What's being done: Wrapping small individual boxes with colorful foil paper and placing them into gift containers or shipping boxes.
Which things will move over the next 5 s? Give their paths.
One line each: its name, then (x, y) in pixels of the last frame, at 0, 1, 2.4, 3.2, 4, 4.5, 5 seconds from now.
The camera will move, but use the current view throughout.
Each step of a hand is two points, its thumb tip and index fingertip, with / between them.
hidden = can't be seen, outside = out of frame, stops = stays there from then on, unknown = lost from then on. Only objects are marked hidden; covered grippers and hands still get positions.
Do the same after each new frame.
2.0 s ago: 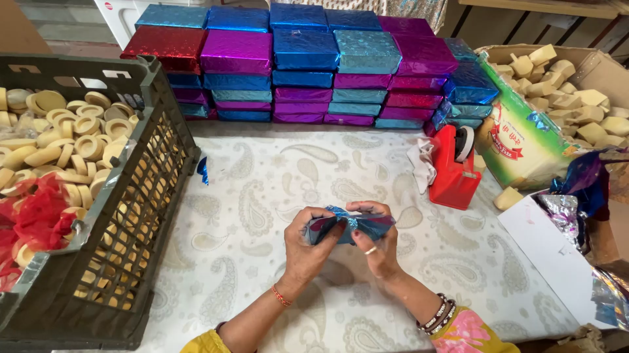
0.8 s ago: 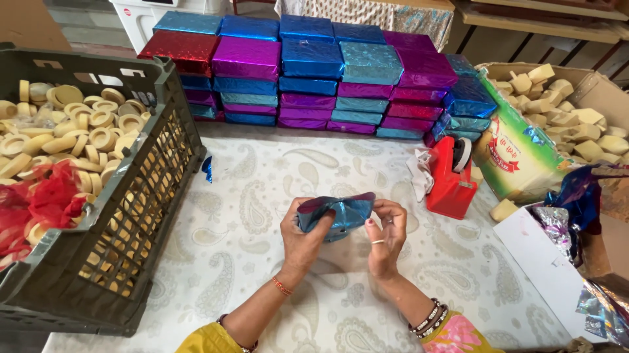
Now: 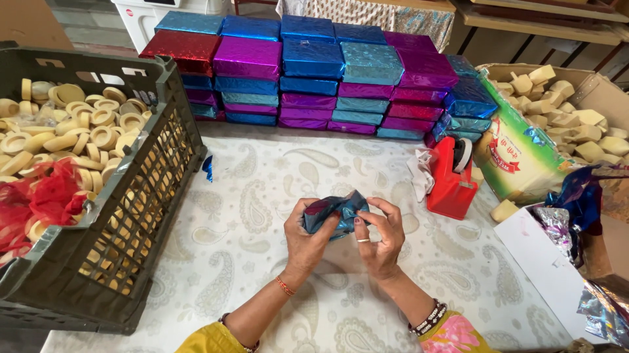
left hand: (336, 215)/(327, 206) (327, 218)/(314, 222) (328, 217)/(327, 202) (324, 226)/(331, 222) (324, 226)/(330, 222) (326, 226)/(329, 221) (337, 226)/(326, 217)
right hand: (358, 219)/(361, 212) (356, 216)/(366, 193) (357, 215)/(363, 200) (363, 222)/(362, 214) (368, 224)/(371, 209) stops

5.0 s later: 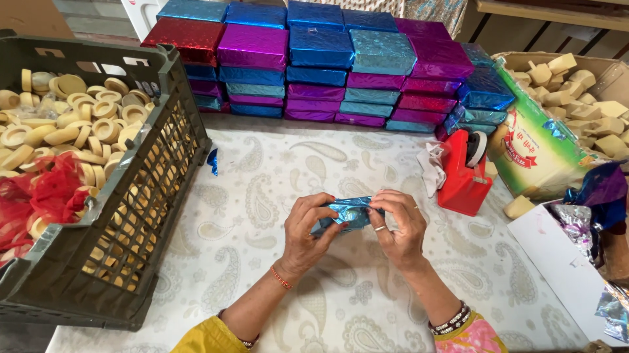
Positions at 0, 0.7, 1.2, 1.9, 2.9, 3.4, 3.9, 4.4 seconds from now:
left hand: (343, 222)/(333, 213) (342, 214)/(339, 199) (342, 216)/(340, 208) (350, 222)/(339, 211) (344, 223)/(339, 208) stops
right hand: (370, 208)/(374, 204) (371, 209)/(375, 205) (364, 223)/(368, 205) (368, 213)/(371, 209) (374, 214)/(371, 208) (376, 208)/(378, 204) (373, 219)/(372, 208) (373, 214)/(372, 205)

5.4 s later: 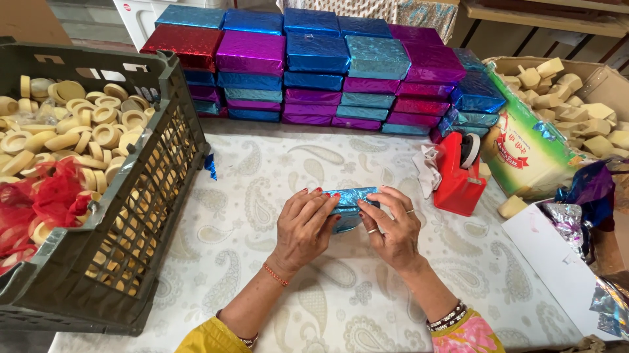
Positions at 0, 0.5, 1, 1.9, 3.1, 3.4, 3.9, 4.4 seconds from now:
right hand: (362, 212)/(360, 202) (362, 212)/(361, 202) (369, 210)/(372, 198) (361, 210)/(362, 202) (474, 171)/(481, 178) (474, 172)/(475, 176) (477, 171)/(475, 174) (483, 172)/(479, 169)

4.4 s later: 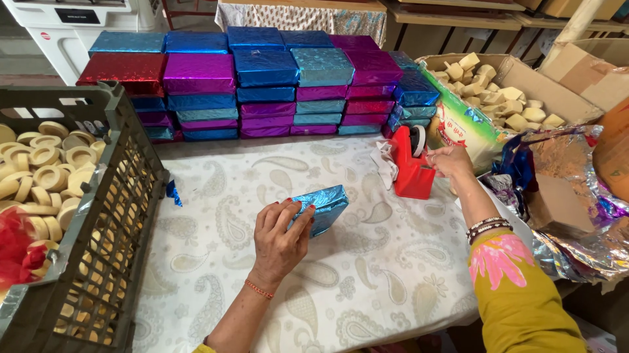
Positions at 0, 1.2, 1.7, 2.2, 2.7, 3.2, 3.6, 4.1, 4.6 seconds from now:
piece of clear tape: (426, 157) (428, 168) (427, 168) (427, 169) (428, 180) (380, 193) (331, 209) (333, 216) (332, 216)
left hand: (308, 219)/(312, 207) (308, 218)/(311, 207) (309, 220)/(311, 209) (308, 219)/(311, 208) (308, 218)/(311, 208) (310, 219)/(312, 207) (315, 223)/(318, 210) (319, 227)/(324, 217) (319, 228)/(324, 217)
right hand: (431, 158)/(428, 156) (427, 175)/(434, 174) (427, 172)/(425, 179) (428, 175)/(425, 179) (428, 178)/(426, 182) (386, 190)/(380, 190) (335, 206)/(333, 213) (337, 212)/(341, 220) (339, 215)/(347, 226)

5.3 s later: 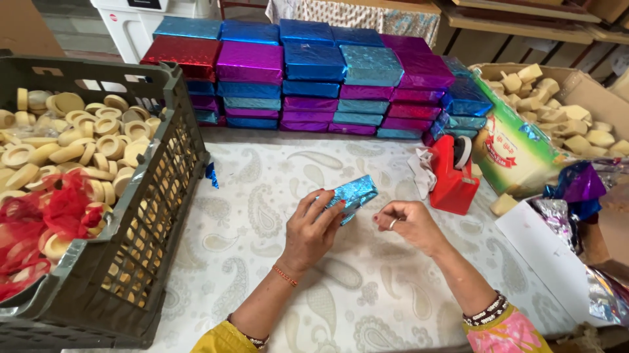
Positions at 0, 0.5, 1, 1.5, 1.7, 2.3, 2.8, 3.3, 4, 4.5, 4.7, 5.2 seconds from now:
small box in blue foil wrap: (349, 198) (334, 193) (334, 194) (322, 178) (319, 174) (342, 180) (357, 188) (350, 202) (349, 214) (351, 222) (353, 222) (351, 208)
left hand: (338, 213)/(341, 202) (328, 204)/(321, 186) (330, 207)/(309, 177) (294, 187)/(290, 181) (294, 190)/(293, 183) (321, 205)/(314, 190) (327, 207)/(299, 177) (340, 222)/(324, 191) (327, 212)/(323, 196) (332, 215)/(336, 204) (373, 251)/(359, 226) (345, 244)/(348, 219)
right hand: (378, 215)/(379, 219) (357, 207)/(353, 188) (357, 212)/(354, 192) (392, 183)/(371, 180) (389, 191)/(359, 185) (368, 200)/(354, 197) (381, 197)/(379, 184) (370, 217)/(367, 195) (345, 234)/(352, 207) (344, 231)/(357, 205) (346, 229)/(358, 209) (347, 222)/(361, 196)

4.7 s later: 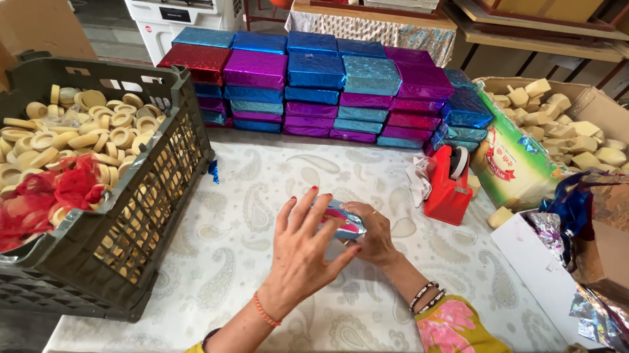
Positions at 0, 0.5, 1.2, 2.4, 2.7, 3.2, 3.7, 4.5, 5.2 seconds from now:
small box in blue foil wrap: (343, 223) (344, 209) (355, 202) (341, 199) (342, 201) (346, 204) (346, 209) stops
left hand: (354, 247)/(340, 222) (326, 238)/(329, 213) (338, 218)/(335, 194) (338, 219)/(326, 194) (338, 216)/(317, 182) (341, 220)/(315, 205) (342, 221)/(313, 196) (343, 221)/(322, 208) (338, 218)/(329, 196)
right hand: (337, 229)/(348, 209) (340, 223)/(354, 198) (388, 215)/(400, 179) (363, 211)/(361, 188) (355, 214)/(362, 193) (357, 216)/(374, 195) (356, 217)/(373, 195) (358, 217)/(372, 196) (365, 220)/(377, 195)

